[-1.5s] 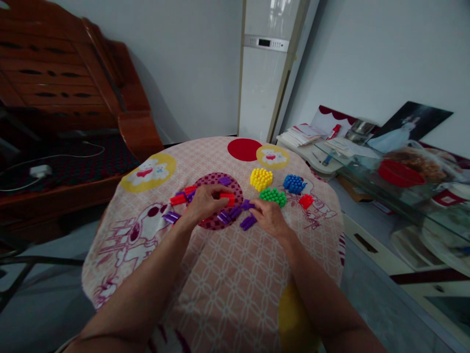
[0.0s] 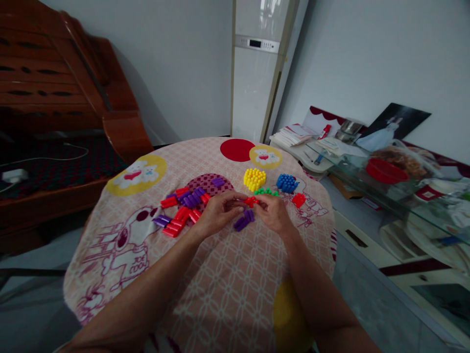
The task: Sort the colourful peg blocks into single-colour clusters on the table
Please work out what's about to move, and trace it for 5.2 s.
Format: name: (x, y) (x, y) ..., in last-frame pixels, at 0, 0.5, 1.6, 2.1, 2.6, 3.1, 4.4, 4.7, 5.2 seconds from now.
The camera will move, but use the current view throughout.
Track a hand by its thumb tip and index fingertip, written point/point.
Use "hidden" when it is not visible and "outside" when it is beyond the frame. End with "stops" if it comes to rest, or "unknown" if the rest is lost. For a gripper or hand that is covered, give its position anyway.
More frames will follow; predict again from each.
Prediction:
red peg block: (250, 201) (295, 200) hidden hidden hidden hidden hidden hidden hidden
red peg block: hidden hidden hidden (224, 206) (245, 210) (310, 189) hidden hidden hidden
red peg block: (173, 228) (173, 228) (173, 228) (173, 228) (173, 228) (173, 228) (188, 221) (233, 216) (282, 198)
left hand: (246, 210)/(248, 200) (239, 204)/(240, 194) (184, 215)/(178, 212) (223, 208)/(225, 202) (243, 208)/(241, 203) (239, 204)/(240, 194) (196, 217)/(196, 215) (233, 214)/(232, 212) (238, 207)/(239, 205)
right hand: (256, 205)/(250, 205) (298, 200)/(297, 199) (291, 192)/(293, 197) (251, 205)/(250, 202) (241, 215)/(239, 209) (305, 194)/(310, 192) (275, 198)/(271, 197) (239, 214)/(235, 209) (285, 201)/(283, 199)

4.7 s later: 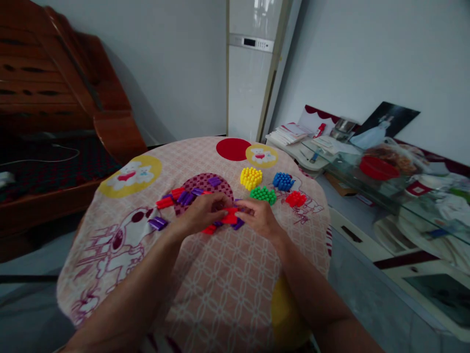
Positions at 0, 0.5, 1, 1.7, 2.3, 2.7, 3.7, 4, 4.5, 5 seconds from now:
red peg block: (230, 215) (278, 195) (294, 200) hidden hidden hidden hidden hidden hidden hidden
red peg block: (178, 192) (178, 192) (178, 192) (180, 191) (213, 193) (256, 200) (290, 203) hidden hidden hidden
red peg block: hidden hidden hidden hidden (166, 215) (166, 215) (166, 215) (168, 213) (220, 203) (247, 218)
left hand: (230, 213)/(229, 211) (234, 206)/(235, 204) (224, 198)/(224, 197) (175, 193)/(179, 186) (216, 194)/(216, 187) (240, 206)/(240, 196) (220, 204)/(224, 198) (176, 214)/(175, 205) (222, 208)/(227, 202) (246, 222)/(251, 207)
right hand: (236, 213)/(232, 208) (281, 199)/(280, 196) (304, 206)/(303, 207) (303, 200)/(300, 200) (254, 206)/(252, 201) (263, 203)/(263, 202) (294, 198)/(295, 201) (291, 198)/(291, 201) (256, 208)/(254, 207) (249, 219)/(250, 221)

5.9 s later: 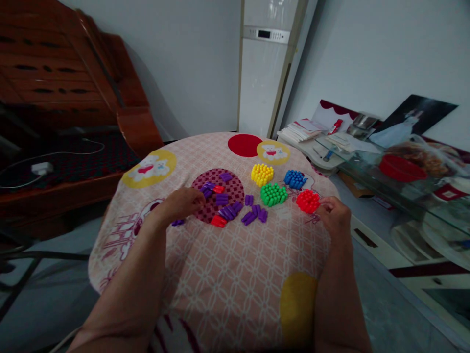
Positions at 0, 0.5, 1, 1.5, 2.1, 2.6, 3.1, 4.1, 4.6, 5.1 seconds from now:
red peg block: (219, 222) (225, 219) (256, 209) (324, 205) (315, 208) hidden hidden hidden hidden hidden
red peg block: (219, 189) (219, 189) (219, 189) (219, 189) (219, 190) (219, 190) (237, 192) (294, 202) (303, 204) (303, 205)
left hand: (200, 207)/(203, 208) (224, 220)/(219, 217) (258, 215)/(250, 212) (251, 208)/(248, 209) (238, 196)/(237, 198) (212, 187)/(218, 180) (235, 197)/(239, 187) (249, 210)/(251, 205) (243, 204)/(245, 201) (239, 203)/(241, 200)
right hand: (319, 208)/(319, 204) (271, 212)/(269, 212) (262, 209)/(261, 209) (333, 204)/(331, 206) (325, 207)/(319, 213) (324, 200)/(320, 205) (279, 201)/(277, 201) (295, 202)/(290, 198) (311, 208)/(307, 206) (310, 208)/(307, 210)

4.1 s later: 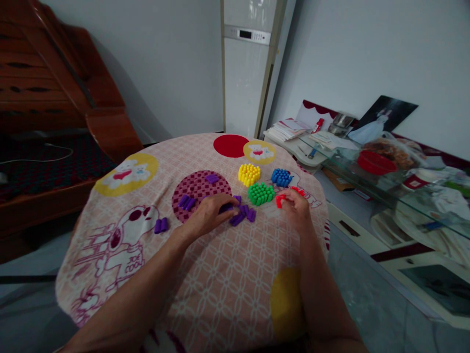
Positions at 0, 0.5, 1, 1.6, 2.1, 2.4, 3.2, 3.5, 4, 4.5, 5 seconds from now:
red peg block: (281, 200) (290, 201) (290, 203) (291, 207) hidden hidden hidden hidden hidden hidden hidden
purple peg block: hidden hidden hidden hidden hidden hidden (247, 209) (252, 211) (268, 210) (276, 211) (276, 212)
purple peg block: (187, 203) (187, 203) (187, 203) (187, 203) (187, 203) (187, 203) (187, 203) (187, 203) (187, 203) (189, 203) (217, 198)
left hand: (237, 212)/(239, 206) (230, 206)/(232, 202) (227, 205)/(229, 202) (237, 220)/(247, 203) (241, 209)/(246, 201) (197, 192)/(203, 188) (247, 217)/(250, 203) (256, 221)/(255, 205) (241, 208)/(244, 196) (191, 194)/(187, 196) (226, 199)/(229, 195)
right hand: (282, 201)/(277, 197) (297, 205)/(294, 203) (297, 205)/(294, 207) (261, 218)/(259, 221) (262, 221)/(256, 219) (251, 222)/(247, 211) (254, 218)/(250, 222) (258, 218)/(253, 226) (268, 215)/(271, 225) (275, 217)/(276, 221) (274, 217)/(276, 221)

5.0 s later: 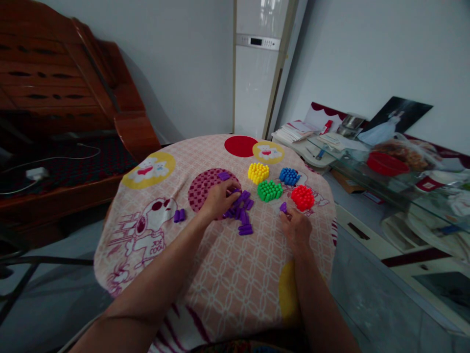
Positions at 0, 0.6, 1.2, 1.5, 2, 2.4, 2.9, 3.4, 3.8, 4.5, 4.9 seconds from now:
purple peg block: (229, 192) (271, 202) (278, 207) (278, 210) (278, 210) (278, 210) hidden hidden hidden hidden hidden
purple peg block: hidden hidden hidden hidden (236, 198) (265, 205) (272, 210) (274, 213) (274, 213) (274, 213) hidden
purple peg block: (223, 176) (223, 176) (223, 176) (223, 176) (223, 176) (223, 176) (223, 176) (223, 176) (225, 177) (244, 183) (279, 207)
left hand: (237, 194)/(240, 190) (274, 206)/(276, 203) (279, 215)/(282, 206) (260, 200)/(264, 196) (239, 196)/(241, 192) (265, 210)/(272, 205) (271, 217)/(272, 212) (266, 209)/(269, 203) (229, 180)/(230, 173) (244, 190)/(249, 186) (274, 208)/(280, 205)
right hand: (282, 213)/(284, 217) (293, 207)/(287, 216) (291, 207)/(283, 203) (291, 207)/(284, 205) (291, 207)/(285, 213) (291, 207)/(283, 209) (290, 207)/(283, 207) (290, 208)/(283, 209) (290, 207)/(285, 213) (292, 207)/(289, 216) (292, 207)/(285, 211)

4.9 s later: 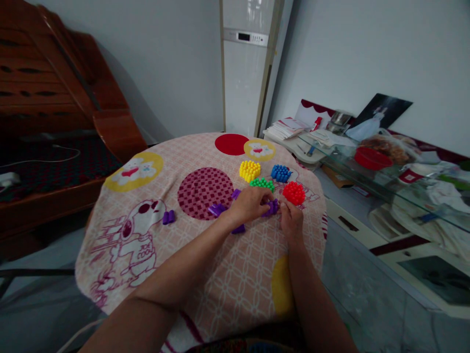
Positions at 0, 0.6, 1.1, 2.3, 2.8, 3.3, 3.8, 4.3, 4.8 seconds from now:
purple peg block: (220, 208) (220, 208) (225, 208) (263, 209) (263, 212) hidden hidden hidden hidden
purple peg block: (213, 211) (213, 211) (213, 211) (213, 211) (211, 213) (242, 193) (264, 201) (264, 206) hidden
left hand: (265, 206)/(271, 203) (274, 211)/(276, 209) (220, 212)/(226, 210) (259, 218)/(265, 207) (221, 207)/(223, 203) (245, 201)/(248, 196) (265, 204)/(269, 199) (241, 185)/(243, 185) (240, 190)/(244, 184)

